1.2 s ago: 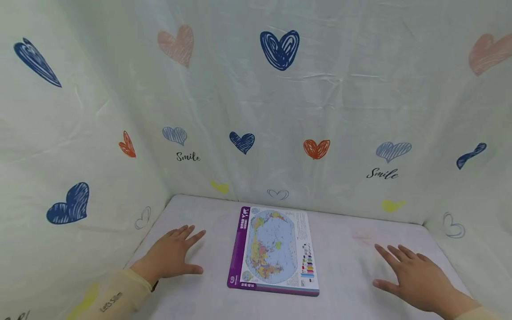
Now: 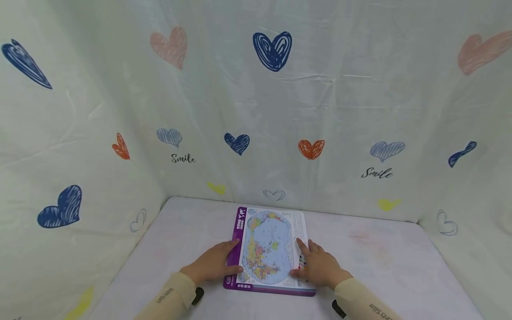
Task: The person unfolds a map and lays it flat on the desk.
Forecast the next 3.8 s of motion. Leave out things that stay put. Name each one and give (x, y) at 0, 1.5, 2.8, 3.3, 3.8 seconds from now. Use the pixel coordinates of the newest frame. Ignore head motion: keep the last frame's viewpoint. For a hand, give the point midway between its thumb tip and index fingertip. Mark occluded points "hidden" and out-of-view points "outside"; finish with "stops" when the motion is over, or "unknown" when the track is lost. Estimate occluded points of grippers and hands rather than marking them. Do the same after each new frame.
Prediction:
purple-edged world map: (271, 250) (273, 247) (280, 242) (281, 241) (287, 242)
left hand: (237, 258) (232, 256) (214, 254) (201, 252) (189, 253)
right hand: (293, 259) (303, 252) (334, 248) (351, 248) (373, 252)

